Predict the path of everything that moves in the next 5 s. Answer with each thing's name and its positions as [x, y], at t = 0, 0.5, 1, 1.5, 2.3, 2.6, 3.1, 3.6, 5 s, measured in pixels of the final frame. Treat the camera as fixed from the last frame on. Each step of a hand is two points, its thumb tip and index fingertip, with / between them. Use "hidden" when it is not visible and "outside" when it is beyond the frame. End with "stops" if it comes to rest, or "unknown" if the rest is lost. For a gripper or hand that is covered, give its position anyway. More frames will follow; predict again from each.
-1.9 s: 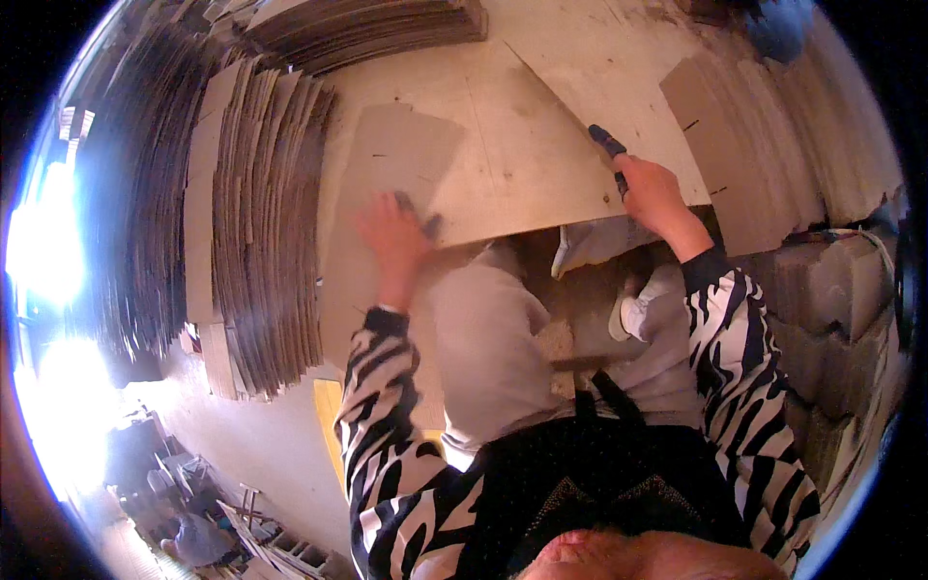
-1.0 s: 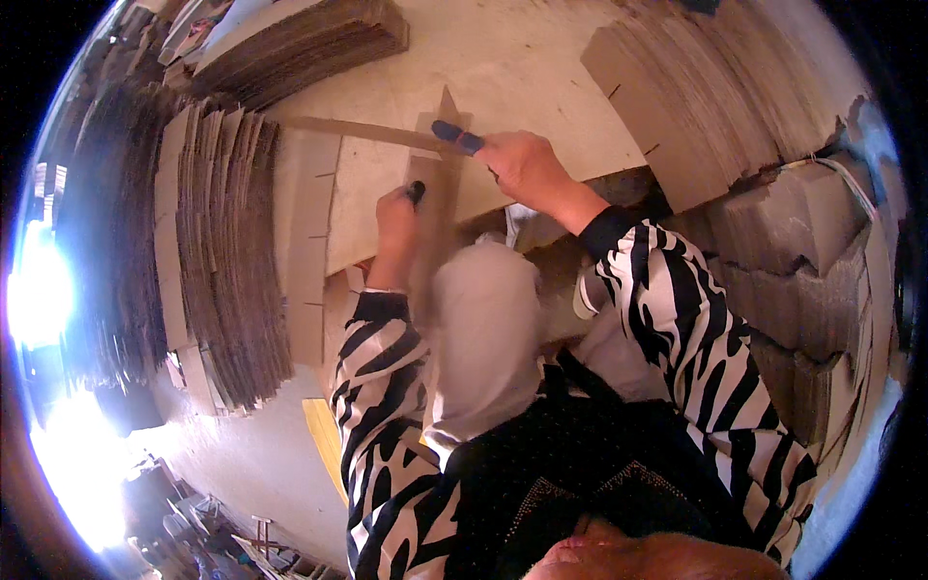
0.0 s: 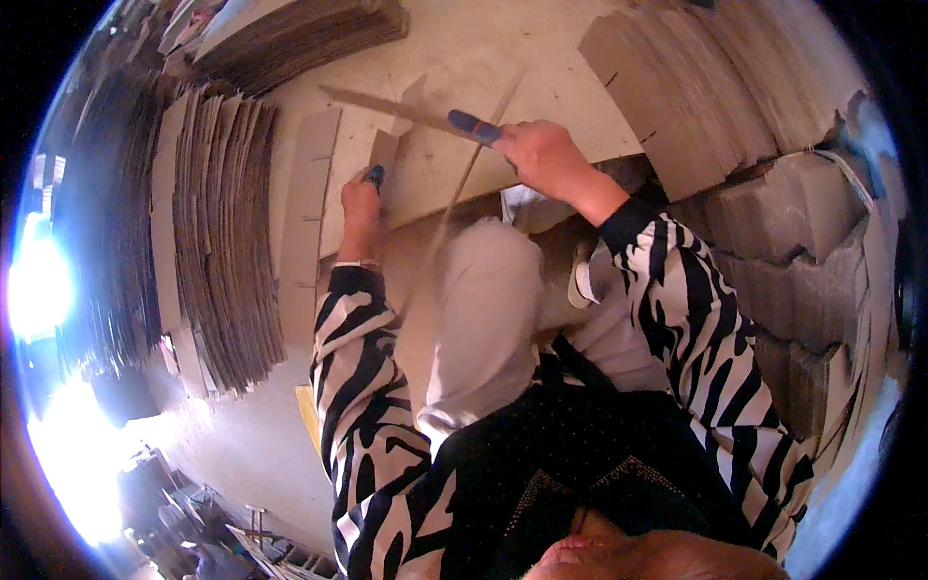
slotted cardboard strip: [420, 117] [438, 110] [495, 69] [522, 56] stops
long slotted cardboard strip: [458, 191] [481, 167] [489, 133] [448, 143] [448, 143] [448, 143] [483, 112] [479, 148] [479, 148]
long slotted cardboard strip: [377, 181] [406, 162] [417, 136] [444, 113] [401, 132] [428, 91] [422, 90] [429, 100] [413, 121]
slotted cardboard strip: hidden hidden [640, 108] [655, 97] [445, 105] [409, 127] [423, 125] [419, 145] [424, 179]
slotted cardboard strip: hidden hidden hidden hidden hidden hidden hidden [636, 115] [493, 86]
left hand: [378, 174]/[386, 176] [390, 155]/[399, 151] [363, 176]/[362, 159] [383, 211]/[366, 188] [372, 158]/[370, 150] [378, 159]/[371, 152] [423, 174]/[428, 159] [376, 159]/[372, 152] [385, 144]/[382, 137]
right hand: [512, 152]/[494, 141] [511, 141]/[496, 131] [541, 107]/[527, 94] [699, 150]/[701, 117] [509, 121]/[496, 97] [464, 147]/[444, 126] [496, 179]/[480, 165] [503, 196]/[487, 183] [558, 100]/[549, 84]

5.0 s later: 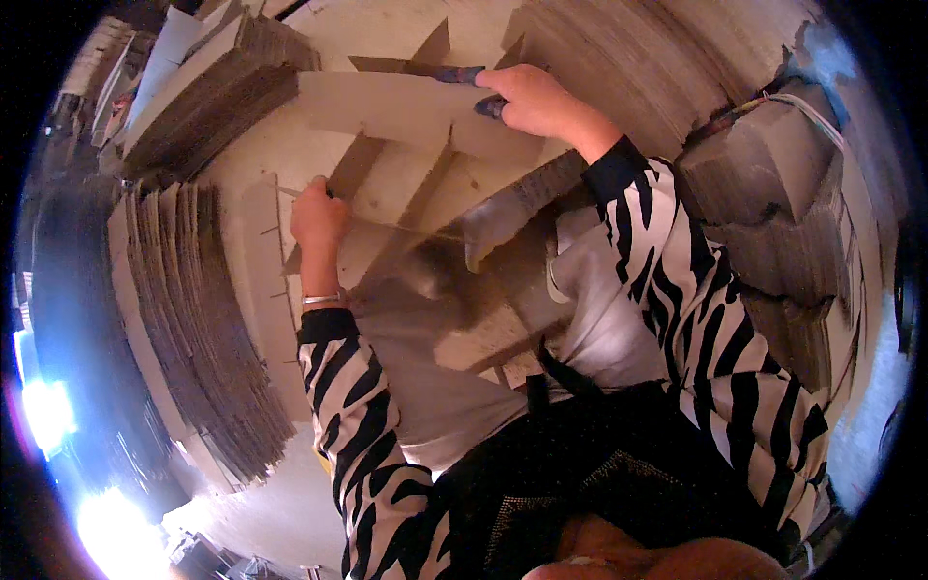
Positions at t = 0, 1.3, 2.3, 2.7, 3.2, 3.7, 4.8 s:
slotted cardboard strip: hidden [572, 75] [403, 123] [376, 134] [321, 160] [402, 134] [345, 170]
long slotted cardboard strip: hidden hidden [273, 301] [317, 276] [370, 232] [405, 253] [402, 254]
long slotted cardboard strip: hidden hidden hidden hidden [312, 281] [315, 265] [343, 227]
left hand: [331, 199]/[326, 193] [328, 196]/[307, 158] [306, 263]/[279, 249] [344, 290]/[335, 278] [355, 228]/[364, 215] [346, 254]/[336, 229] [338, 196]/[347, 199]
right hand: [494, 106]/[480, 92] [625, 125]/[626, 87] [493, 135]/[480, 122] [471, 155]/[452, 143] [431, 175]/[407, 168] [479, 161]/[457, 144] [446, 175]/[418, 166]

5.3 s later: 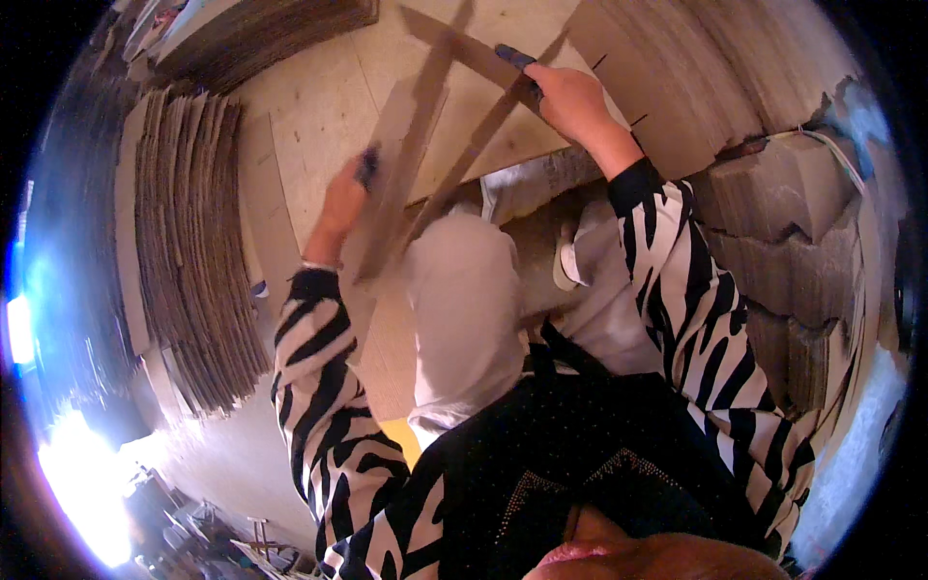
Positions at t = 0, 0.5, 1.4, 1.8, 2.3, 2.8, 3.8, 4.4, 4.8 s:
slotted cardboard strip: [478, 58] [514, 40] [514, 40] [514, 40] [514, 40] [514, 40] [514, 40] [506, 35] hidden
long slotted cardboard strip: [467, 157] [417, 205] [417, 205] [417, 205] [467, 141] [513, 124] [513, 124] [503, 101] hidden
long slotted cardboard strip: [407, 152] [428, 142] [382, 145] [406, 78] [393, 99] [406, 89] [391, 102] [432, 84] hidden
slotted cardboard strip: hidden [625, 83] [424, 122] [414, 142] [391, 140] [419, 155] [419, 155] hidden hidden
slotted cardboard strip: hidden hidden hidden hidden [635, 87] [583, 78] [470, 75] [461, 84] hidden
left hand: [367, 169]/[367, 166] [320, 233]/[317, 214] [354, 166]/[347, 157] [369, 144]/[362, 129] [408, 183]/[414, 164] [345, 148]/[333, 130] [354, 132]/[354, 124] [424, 143]/[414, 118] [305, 122]/[298, 78]
right hand: [543, 96]/[524, 78] [634, 114]/[643, 72] [500, 134]/[488, 103] [492, 138]/[461, 108] [505, 190]/[485, 172] [573, 140]/[569, 111] [540, 111]/[520, 86] [545, 98]/[536, 91] [646, 108]/[660, 75]

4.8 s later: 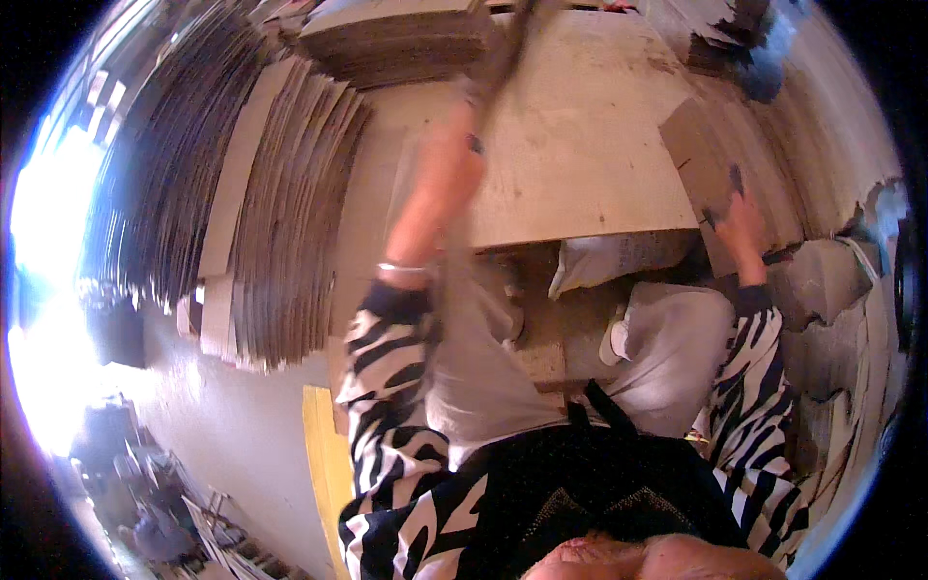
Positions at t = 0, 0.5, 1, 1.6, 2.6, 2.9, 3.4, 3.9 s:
slotted cardboard strip: [703, 181] [709, 163] [721, 121] [495, 158] [529, 168] [493, 168] [545, 159] [655, 152]
long slotted cardboard strip: hidden [402, 252] [422, 246] [501, 219] [532, 240] [526, 240] [562, 215] [595, 210]
long slotted cardboard strip: hidden hidden [362, 235] [362, 235] [422, 257] [446, 203] [500, 197] [587, 180]
left hand: [460, 151]/[464, 114] [253, 241]/[244, 214] [453, 237]/[436, 212] [490, 219]/[499, 214] [440, 278]/[428, 256] [437, 202]/[441, 203] [478, 211]/[477, 201] [476, 270]/[491, 258]
right hand: [712, 208]/[728, 180] [740, 213]/[744, 200] [738, 188]/[740, 180] [572, 216]/[560, 203] [599, 221]/[585, 205] [587, 219]/[570, 209] [611, 200]/[598, 183] [689, 176]/[688, 160]

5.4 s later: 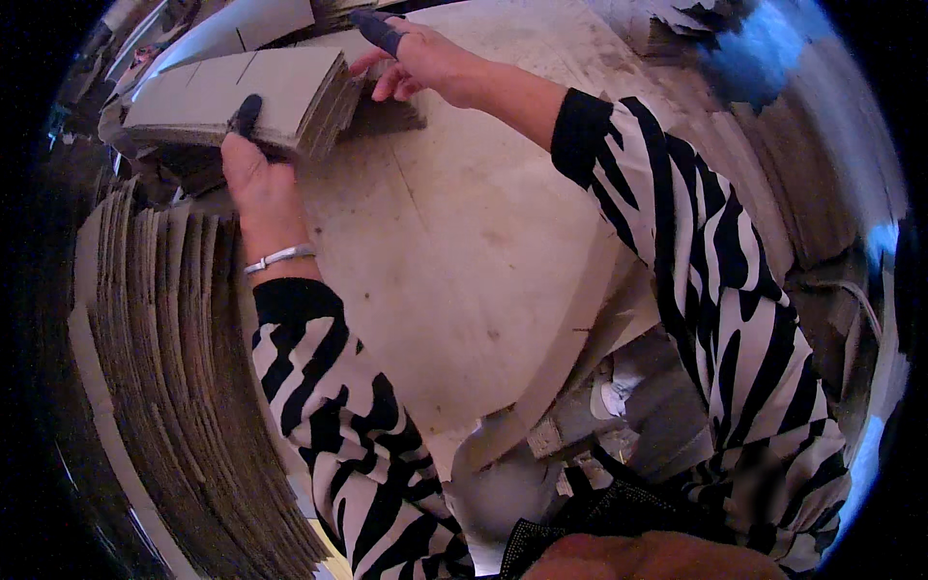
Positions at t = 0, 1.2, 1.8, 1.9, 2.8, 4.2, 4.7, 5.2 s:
bundle of slotted cardboard strips: [239, 99] [347, 311] [344, 335] [362, 305] [398, 292] [385, 269] stops
left hand: [252, 97]/[254, 87] [365, 440]/[358, 414] [360, 422]/[341, 416] [372, 416]/[358, 408] [387, 408]/[357, 406] [381, 465]/[376, 452] [506, 460]/[503, 458] [556, 436]/[553, 436]
right hand: [379, 35]/[369, 45] [670, 215]/[641, 199] [418, 356]/[401, 339] [407, 355]/[400, 336] [481, 303]/[484, 266] [608, 371]/[587, 349] [645, 329]/[631, 338] [665, 336]/[653, 345]

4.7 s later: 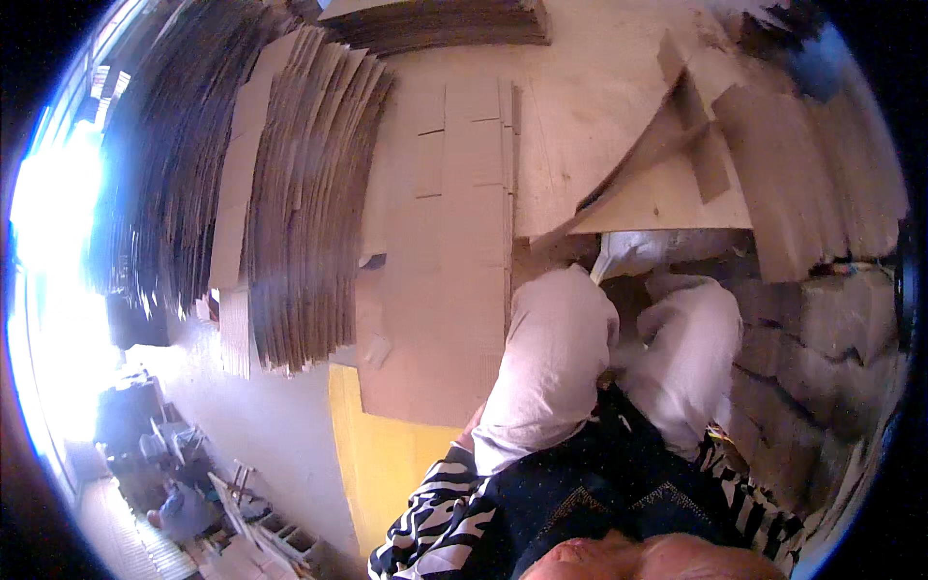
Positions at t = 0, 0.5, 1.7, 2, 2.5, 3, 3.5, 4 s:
slotted cardboard strip: [696, 123] [696, 123] [696, 123] [712, 121] [711, 126] [740, 131] [782, 156] [782, 156]
long slotted cardboard strip: [626, 177] [626, 177] [626, 177] [643, 160] [662, 201] [674, 189] [675, 173] [669, 220]
long slotted cardboard strip: [626, 157] [626, 157] [626, 157] [644, 128] [630, 176] [633, 162] [607, 142] [574, 161]
slotted cardboard strip: hidden hidden hidden hidden hidden hidden [763, 166] [677, 133]
left hand: [505, 406]/[504, 404] [556, 405]/[554, 405] [400, 384]/[393, 372] [566, 264]/[551, 235] [510, 241]/[500, 230] [487, 182]/[466, 166] [574, 267]/[566, 256] [553, 214]/[546, 203]
right hand: [673, 344]/[658, 348] [686, 357]/[674, 363] [763, 201]/[769, 172] [716, 153]/[719, 136] [724, 171]/[720, 151] [725, 164]/[722, 143] [783, 215]/[787, 197] [725, 189]/[730, 170]

